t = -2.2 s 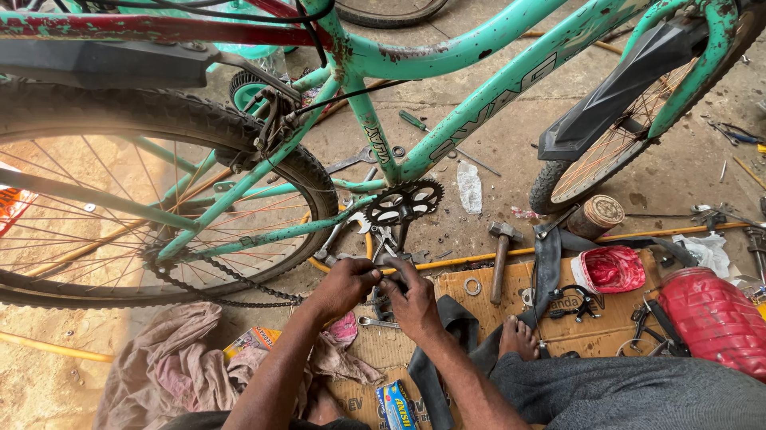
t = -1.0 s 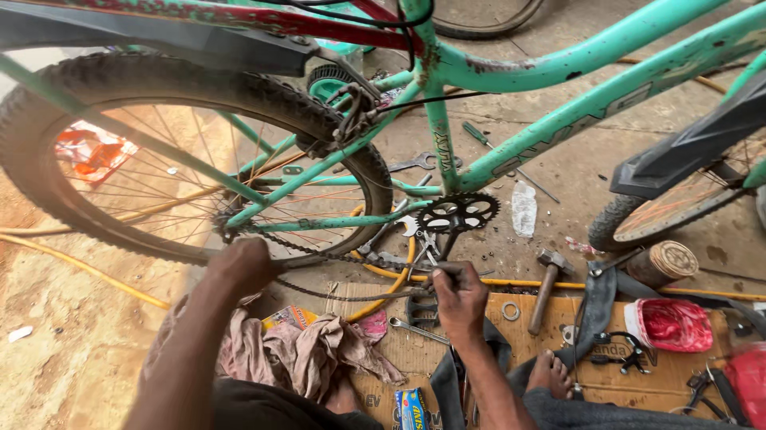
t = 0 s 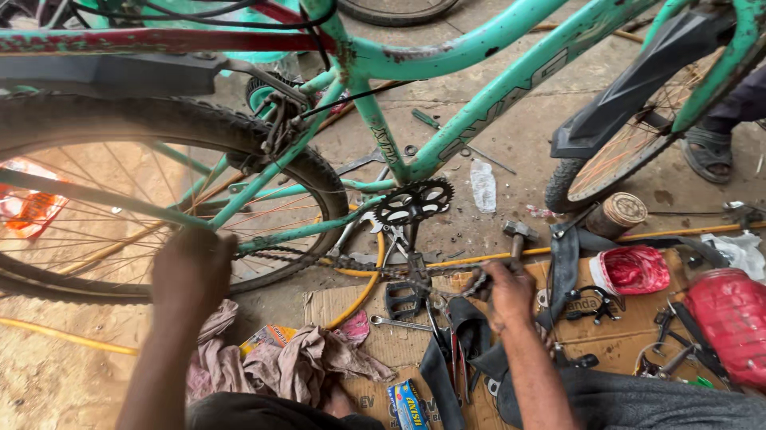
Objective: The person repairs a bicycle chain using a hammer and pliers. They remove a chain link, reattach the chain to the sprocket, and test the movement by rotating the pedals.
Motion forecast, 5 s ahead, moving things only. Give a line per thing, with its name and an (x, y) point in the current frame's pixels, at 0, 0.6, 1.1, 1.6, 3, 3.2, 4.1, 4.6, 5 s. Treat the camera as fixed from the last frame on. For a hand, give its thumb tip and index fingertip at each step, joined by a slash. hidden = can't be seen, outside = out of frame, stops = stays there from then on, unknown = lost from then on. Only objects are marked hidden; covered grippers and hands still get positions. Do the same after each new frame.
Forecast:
bicycle chain: (353, 270) (302, 307) (308, 303) (308, 300) (308, 283) (310, 282) (306, 286) (301, 299) (284, 305)
left hand: (233, 240)/(220, 254) (389, 307)/(381, 297) (387, 302)/(385, 295) (389, 305)/(377, 291) (392, 295)/(385, 256) (389, 297)/(383, 262) (398, 297)/(401, 279) (398, 277)/(396, 275) (394, 269)/(393, 275)
right hand: (487, 263)/(488, 264) (390, 298)/(391, 295) (392, 290)/(391, 288) (401, 296)/(391, 290) (404, 286)/(394, 282) (405, 285)/(396, 280) (404, 292)/(395, 290) (403, 276)/(401, 271) (397, 279)/(394, 266)

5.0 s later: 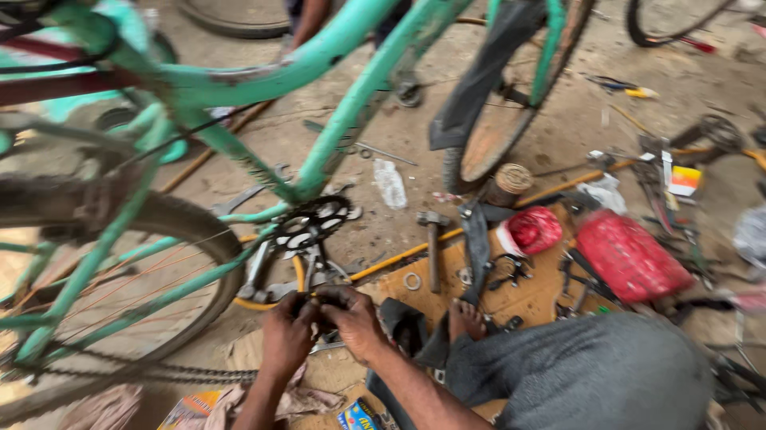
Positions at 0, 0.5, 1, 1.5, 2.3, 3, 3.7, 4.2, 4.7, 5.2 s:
bicycle chain: (197, 374) (263, 365) (319, 358) (183, 366) (203, 336) (215, 354) (222, 360) (227, 362) (229, 368) (217, 358)
red-handled pliers: (406, 382) (406, 382) (406, 382) (406, 382) (401, 355) (397, 332) (362, 198) (362, 198) hidden hidden
left hand: (314, 300)/(317, 306) (315, 292)/(314, 294) (309, 300)/(303, 296) (291, 291)/(286, 296) (296, 267)/(298, 275) (315, 280)/(317, 290) (317, 285)/(327, 282) (322, 292)/(325, 284) (320, 297)/(326, 294) (328, 295)/(331, 298)
right hand: (321, 308)/(317, 296) (328, 306)/(326, 292) (332, 307)/(330, 296) (302, 324)/(300, 297) (391, 362)/(395, 347) (392, 309)/(391, 301) (326, 296)/(320, 287) (337, 294)/(334, 277) (337, 296)/(334, 281) (342, 297)/(333, 279)

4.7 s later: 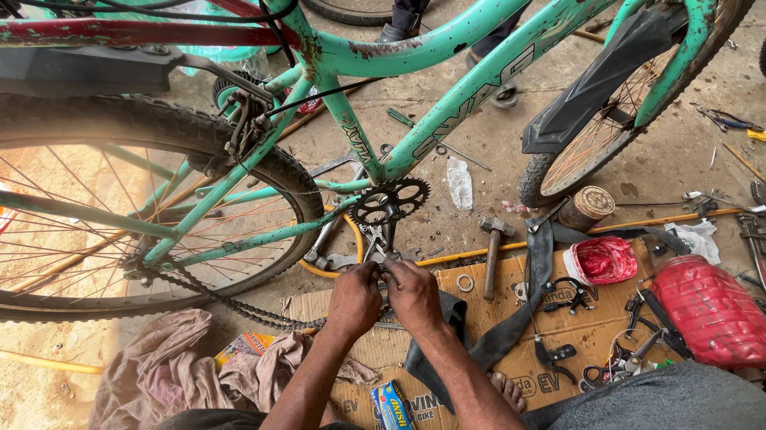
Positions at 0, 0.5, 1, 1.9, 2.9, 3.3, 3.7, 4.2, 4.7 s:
bicycle chain: (281, 320) (273, 309) (302, 283) (270, 297) (281, 286) stops
wooden-handled hammer: (493, 253) (493, 253) (493, 253) (493, 253) (478, 243) (430, 235) (433, 222) (433, 218) (429, 228)
left hand: (373, 272)/(379, 270) (380, 271)/(382, 276) (395, 264)/(396, 276) (376, 239)/(370, 249) (370, 211)/(363, 223) (373, 209)/(367, 222) (374, 214)/(370, 226) (372, 222)/(368, 231) (373, 229)/(371, 233)
right hand: (387, 275)/(388, 259) (394, 277)/(388, 257) (409, 264)/(409, 251) (449, 249)/(454, 244) (466, 271)/(469, 274) (429, 267)/(437, 225) (434, 259)/(443, 216) (433, 256)/(440, 214) (421, 263)/(422, 219)

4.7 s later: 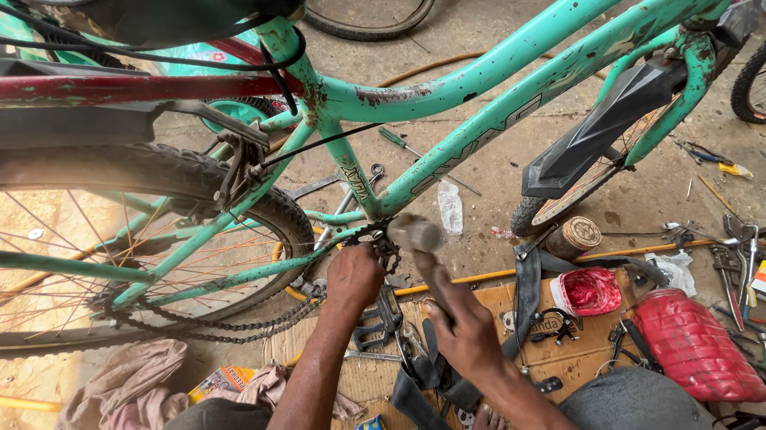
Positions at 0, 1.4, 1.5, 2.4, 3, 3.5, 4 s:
bicycle chain: (269, 324) (274, 322) (275, 316) (289, 325) (290, 326) (282, 324) (266, 329)
wooden-handled hammer: (433, 272) (456, 277) (461, 271) (445, 252) (434, 249) (450, 259) (439, 258)
left hand: (371, 267)/(368, 269) (379, 264)/(376, 266) (390, 265)/(385, 268) (399, 284)/(394, 286) (403, 283)/(387, 293) (398, 287)/(397, 301) (360, 260)/(350, 264)
right hand: (425, 309)/(427, 264) (428, 303)/(443, 284) (430, 288)/(443, 278) (424, 280)/(437, 273) (416, 283)/(441, 271) (428, 270)/(429, 272) (424, 258)/(414, 259)

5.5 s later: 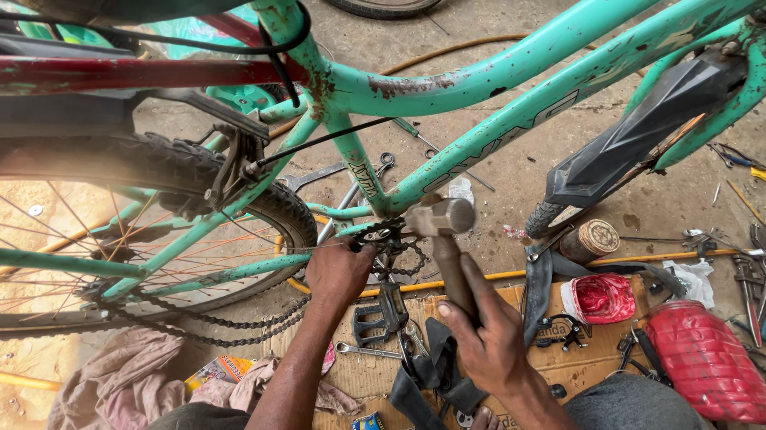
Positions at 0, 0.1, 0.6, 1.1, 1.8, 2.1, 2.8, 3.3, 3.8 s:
bicycle chain: (269, 322) (268, 323) (264, 324) (263, 327) (257, 334) (248, 330) (257, 329) stops
wooden-handled hammer: (450, 260) (467, 268) (454, 268) (437, 265) (469, 266) (432, 272) (446, 259) (461, 259) (451, 252)
left hand: (372, 246)/(360, 251) (372, 247)/(360, 253) (372, 247)/(360, 265) (371, 253)/(366, 256) (372, 254)/(363, 268) (375, 251)/(366, 253) (367, 246)/(351, 258) stops
right hand: (448, 305)/(465, 257) (449, 308)/(472, 267) (447, 301)/(461, 253) (435, 302)/(446, 253) (454, 316)/(478, 270) (429, 302)/(442, 258) (446, 305)/(458, 255) (444, 305)/(460, 262) (446, 297)/(461, 250)

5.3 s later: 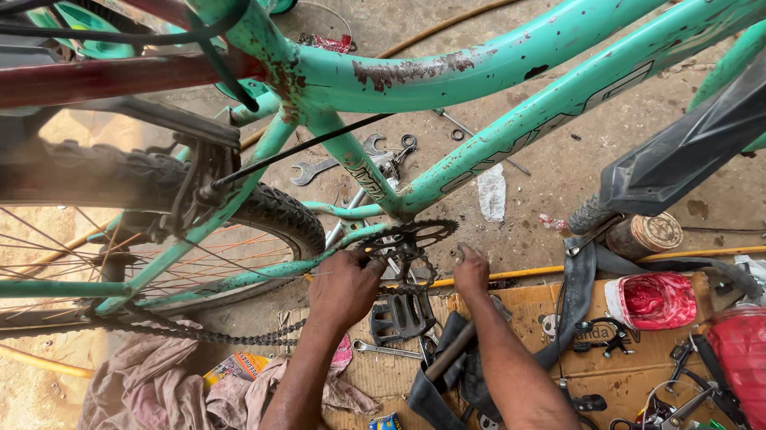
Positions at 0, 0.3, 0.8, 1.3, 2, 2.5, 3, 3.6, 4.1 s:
bicycle chain: (269, 338) (266, 334) (262, 350) (259, 349) (261, 353) (270, 356) (267, 357) (270, 352) (271, 351)
wooden-handled hammer: (455, 346) (455, 346) (455, 346) (455, 346) (481, 330) (514, 315) (484, 297) (529, 360) (529, 360)
left hand: (382, 260)/(373, 264) (379, 261)/(370, 271) (383, 264)/(366, 271) (382, 264)/(367, 269) (385, 266)/(374, 265) (388, 260)/(375, 256) (389, 263)/(377, 263) (394, 265)/(380, 266) (398, 260)/(382, 265)
right hand: (461, 260)/(461, 245) (462, 260)/(464, 252) (428, 261)/(425, 243) (415, 267)/(416, 248) (464, 336)/(479, 339) (507, 348)/(529, 310) (487, 322)/(501, 270) (464, 278)/(465, 258) (437, 287)/(438, 272)

